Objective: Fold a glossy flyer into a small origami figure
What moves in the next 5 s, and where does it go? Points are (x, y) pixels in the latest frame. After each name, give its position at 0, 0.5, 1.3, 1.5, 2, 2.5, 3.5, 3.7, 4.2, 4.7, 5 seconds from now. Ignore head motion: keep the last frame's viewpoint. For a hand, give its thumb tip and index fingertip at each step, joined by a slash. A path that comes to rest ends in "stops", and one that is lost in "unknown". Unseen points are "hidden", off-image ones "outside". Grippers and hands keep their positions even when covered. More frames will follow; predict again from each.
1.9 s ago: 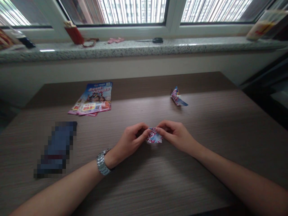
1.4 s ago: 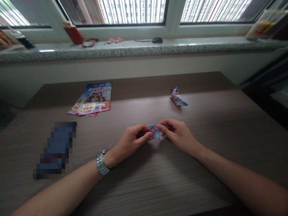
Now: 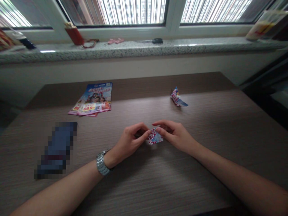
folded glossy flyer origami boat: (154, 137) (153, 132) (153, 135) (153, 134) (153, 129) stops
left hand: (152, 134)/(150, 137) (151, 132)/(151, 131) (152, 134)/(150, 136) (152, 132)/(150, 135) (147, 127)/(146, 126) (145, 127)/(148, 123) (149, 135)/(150, 132) stops
right hand: (156, 130)/(152, 128) (157, 130)/(155, 133) (156, 132)/(155, 135) (157, 131)/(155, 134) (160, 124)/(158, 125) (161, 124)/(159, 125) (161, 132)/(154, 123) (161, 133)/(153, 127) (159, 135)/(152, 130) (160, 134)/(159, 134) (159, 134)/(159, 134)

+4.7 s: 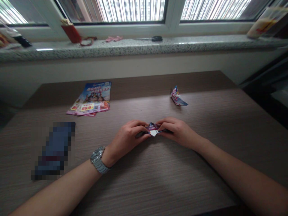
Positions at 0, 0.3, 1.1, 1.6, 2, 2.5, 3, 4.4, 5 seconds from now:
folded glossy flyer origami boat: (153, 129) (152, 129) (153, 129) (153, 130) (153, 130) (153, 130) (155, 126) (151, 123) (152, 122)
left hand: (150, 136)/(150, 132) (149, 135)/(151, 132) (149, 136)/(153, 132) (148, 134)/(150, 129) (148, 133)/(150, 129) (147, 133)/(151, 130) (151, 138)/(156, 127) (151, 142)/(152, 123) (149, 137)/(153, 122)
right hand: (159, 134)/(158, 134) (159, 134)/(158, 133) (159, 134)/(154, 133) (158, 133)/(158, 130) (158, 133)/(158, 126) (157, 130)/(156, 129) (158, 125)/(157, 124) (154, 138)/(150, 119) (158, 131)/(153, 118)

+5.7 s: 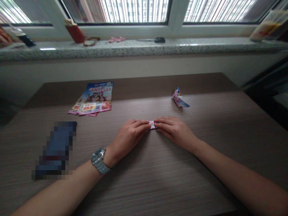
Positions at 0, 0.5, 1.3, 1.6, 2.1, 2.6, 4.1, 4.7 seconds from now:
folded glossy flyer origami boat: (153, 125) (154, 130) (153, 135) (153, 133) (155, 132) (155, 130) (155, 133) (154, 134)
left hand: (148, 131)/(153, 126) (146, 132)/(150, 129) (150, 136)/(152, 137) (149, 134)/(150, 135) (150, 134)/(151, 132) (150, 131)/(151, 130) (150, 133)/(151, 133) (151, 134)/(152, 132)
right hand: (159, 130)/(153, 126) (160, 130)/(157, 130) (157, 135)/(157, 137) (158, 133)/(156, 133) (161, 132)/(158, 132) (162, 130)/(159, 130) (160, 133)/(160, 133) (158, 133)/(157, 135)

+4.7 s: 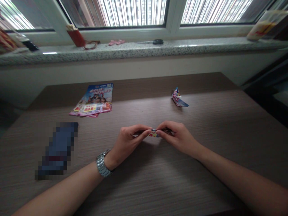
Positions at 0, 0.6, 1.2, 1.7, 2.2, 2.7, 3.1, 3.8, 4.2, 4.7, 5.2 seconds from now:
left hand: (150, 133)/(152, 132) (148, 129)/(149, 128) (151, 134)/(151, 136) (148, 130)/(148, 132) (147, 128)/(147, 131) (147, 129)/(149, 125) (150, 135)/(154, 126) (149, 132)/(152, 128) (150, 132)/(151, 127) (153, 138)/(153, 126) (148, 131)/(151, 126)
right hand: (157, 133)/(157, 134) (160, 129)/(158, 130) (158, 133)/(157, 135) (161, 127)/(160, 131) (162, 126)/(159, 130) (161, 126)/(158, 124) (161, 126)/(157, 124) (158, 135)/(155, 122) (158, 135)/(155, 121) (158, 132)/(159, 124) (159, 133)/(159, 120)

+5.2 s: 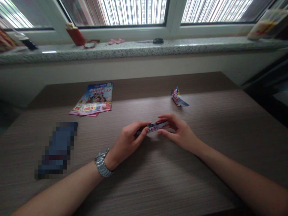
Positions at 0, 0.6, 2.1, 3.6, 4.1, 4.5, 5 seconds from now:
left hand: (148, 130)/(151, 125) (152, 137)/(155, 127) (151, 135)/(156, 128) (150, 137)/(154, 133) (150, 137)/(149, 138) (149, 136)/(155, 127) (149, 135)/(154, 126)
right hand: (159, 133)/(159, 119) (159, 129)/(157, 124) (156, 134)/(156, 126) (154, 135)/(154, 129) stops

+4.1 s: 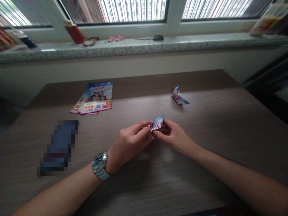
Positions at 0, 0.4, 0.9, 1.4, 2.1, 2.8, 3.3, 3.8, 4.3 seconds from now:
left hand: (150, 135)/(149, 136) (149, 135)/(155, 125) (149, 133)/(154, 124) (150, 134)/(153, 122) (152, 127)/(152, 123) (152, 126)/(152, 123) (151, 126)/(152, 122) (149, 130)/(151, 125) (141, 118)/(143, 115)
right hand: (154, 134)/(153, 128) (154, 134)/(155, 127) (155, 135)/(154, 127) (156, 133)/(155, 124) (156, 134)/(154, 124) (155, 134)/(153, 123) (155, 135)/(154, 122) (158, 128)/(157, 121) (162, 122)/(161, 116)

